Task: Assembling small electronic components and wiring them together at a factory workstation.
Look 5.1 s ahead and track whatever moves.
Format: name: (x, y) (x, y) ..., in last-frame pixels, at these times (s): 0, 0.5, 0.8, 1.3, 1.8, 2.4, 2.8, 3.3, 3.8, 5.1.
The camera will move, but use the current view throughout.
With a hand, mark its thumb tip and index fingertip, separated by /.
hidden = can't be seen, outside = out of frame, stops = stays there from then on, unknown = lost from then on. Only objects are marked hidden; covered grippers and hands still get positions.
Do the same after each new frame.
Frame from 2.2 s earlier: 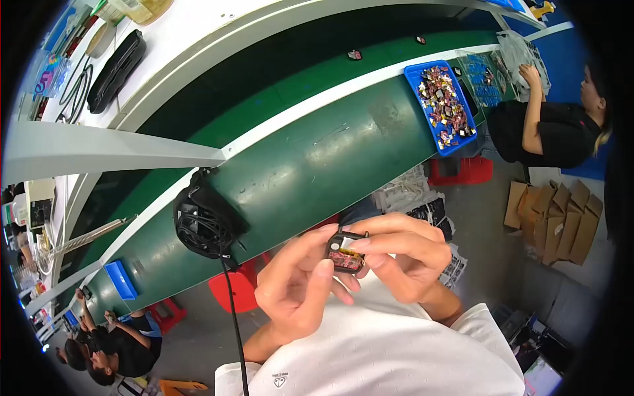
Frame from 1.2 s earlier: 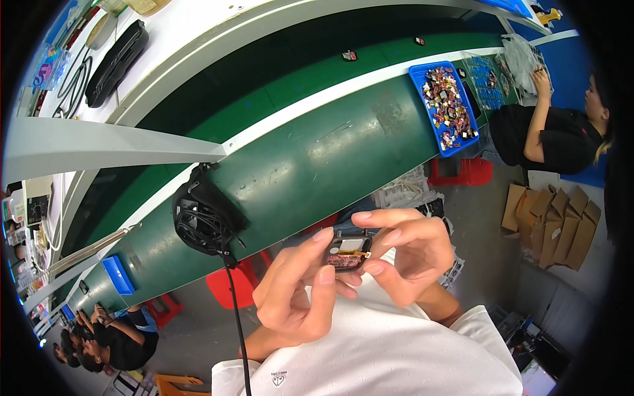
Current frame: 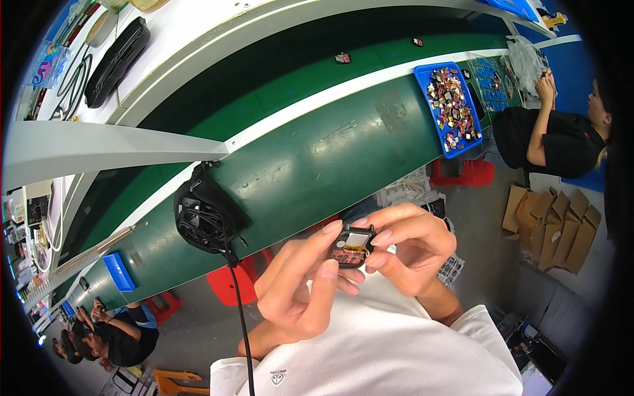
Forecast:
open black smartwatch case with red circuit board: (353, 247) (354, 251) (349, 245) (321, 189) (275, 90) (218, 109) stops
left hand: (324, 261)/(330, 219) (328, 268)/(334, 229) (322, 259)/(326, 219) (296, 221)/(296, 203) (297, 250)/(291, 236) (464, 307)/(484, 273) (387, 369)/(393, 356) (284, 210)/(289, 221) (265, 200)/(281, 224) (266, 204)/(284, 217)
right hand: (363, 255)/(375, 238) (359, 263)/(376, 242) (363, 263)/(378, 234) (334, 185)/(327, 189) (278, 94)/(275, 97) (359, 186)/(354, 186) (369, 188)/(364, 187) (358, 171)/(354, 174) stops

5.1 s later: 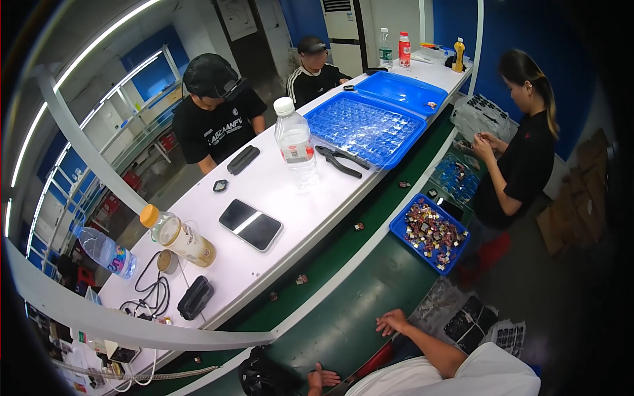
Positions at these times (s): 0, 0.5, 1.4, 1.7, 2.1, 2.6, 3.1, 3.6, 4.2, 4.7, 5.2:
left hand: (316, 367)/(333, 373) (318, 362)/(337, 374) (317, 360)/(336, 373) (316, 360)/(335, 373) (316, 361)/(335, 374) (317, 361)/(336, 374) (316, 360)/(335, 374) (324, 358)/(343, 370) (333, 377)/(345, 379) outside (248, 387)/(243, 386)

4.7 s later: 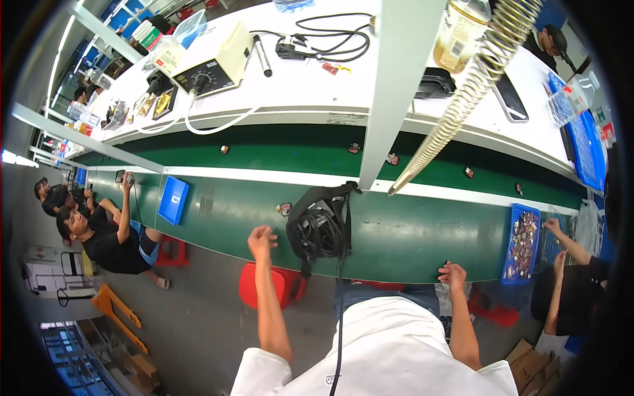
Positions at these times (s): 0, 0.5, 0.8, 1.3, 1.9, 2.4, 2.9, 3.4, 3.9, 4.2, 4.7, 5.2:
smartwatch case with dangling circuit board: (284, 209) (285, 209) (285, 208) (261, 208) (215, 184) (221, 179) (221, 179) (222, 187) (173, 201) stops
left hand: (267, 227)/(268, 227) (283, 211)/(280, 207) (280, 208)/(280, 205) (254, 203)/(255, 204) (242, 251)/(233, 250) (310, 298)/(314, 296) (233, 199)/(225, 202) (227, 183)/(219, 188) (183, 203)/(170, 207) (265, 226)/(254, 216) (196, 195)/(198, 201) (283, 241)/(261, 230)
right hand: (450, 260)/(445, 267) (447, 266)/(443, 272) (448, 265)/(443, 272) (448, 266)/(443, 272) (449, 265)/(446, 271) (452, 261)/(447, 268) (452, 272)/(448, 276) (438, 292)/(435, 297) (427, 285)/(425, 291) (422, 281)/(419, 287) (427, 284)/(423, 287) (441, 252)/(439, 255)

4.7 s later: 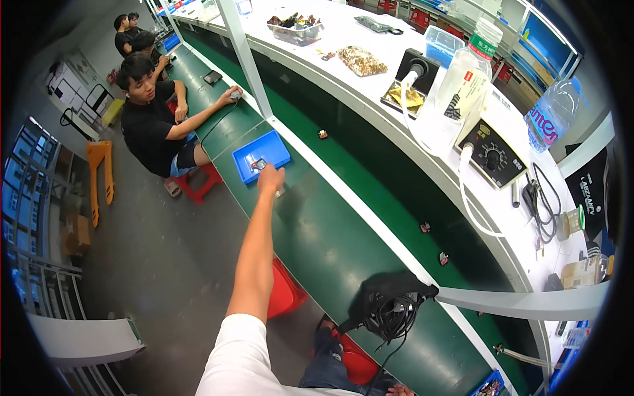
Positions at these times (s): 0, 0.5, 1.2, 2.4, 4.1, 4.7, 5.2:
left hand: (283, 173)/(278, 179) (332, 283)/(323, 260) (331, 286)/(322, 257) unknown
right hand: (401, 385)/(395, 386) (427, 369)/(423, 370) (433, 360)/(428, 366) stops

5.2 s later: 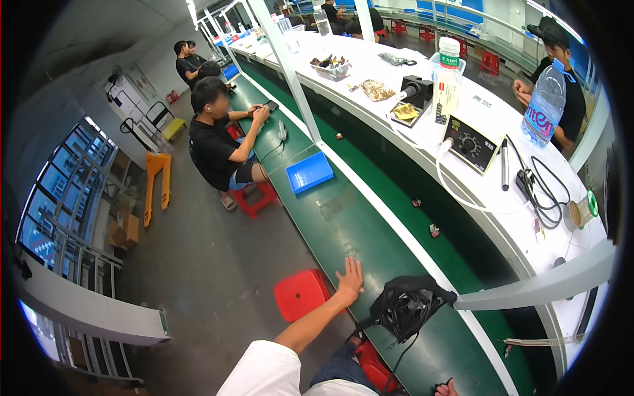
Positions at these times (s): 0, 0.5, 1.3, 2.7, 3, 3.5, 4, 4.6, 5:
thin metal tweezers: hidden hidden hidden (466, 374) (466, 374) (465, 375) (459, 389) (469, 386) (470, 387)
right hand: (451, 381)/(442, 385) (451, 382)/(442, 385) (450, 382)/(440, 385) (445, 395)/(439, 395) (449, 389)/(440, 391) (460, 385)/(467, 386) (463, 389)/(464, 391) (474, 391)/(477, 391) (474, 393)/(481, 389)

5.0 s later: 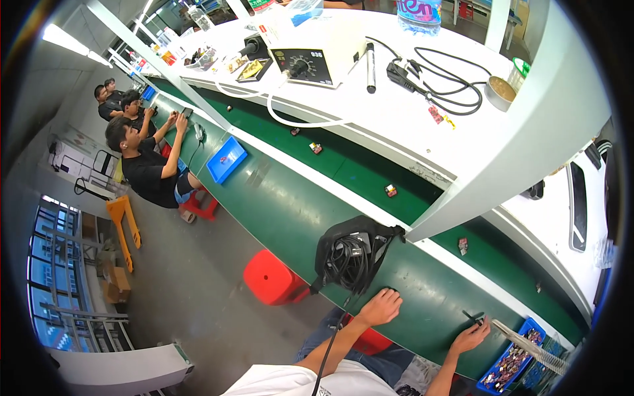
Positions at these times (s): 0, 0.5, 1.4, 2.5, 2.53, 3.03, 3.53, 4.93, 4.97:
right hand: (479, 324)/(486, 318) (471, 335)/(482, 321) (474, 338)/(466, 341) (473, 337)/(463, 338) (473, 336)/(463, 338) (473, 336)/(466, 337) (473, 338)/(465, 338) (471, 338)/(465, 345) (471, 338)/(465, 345)

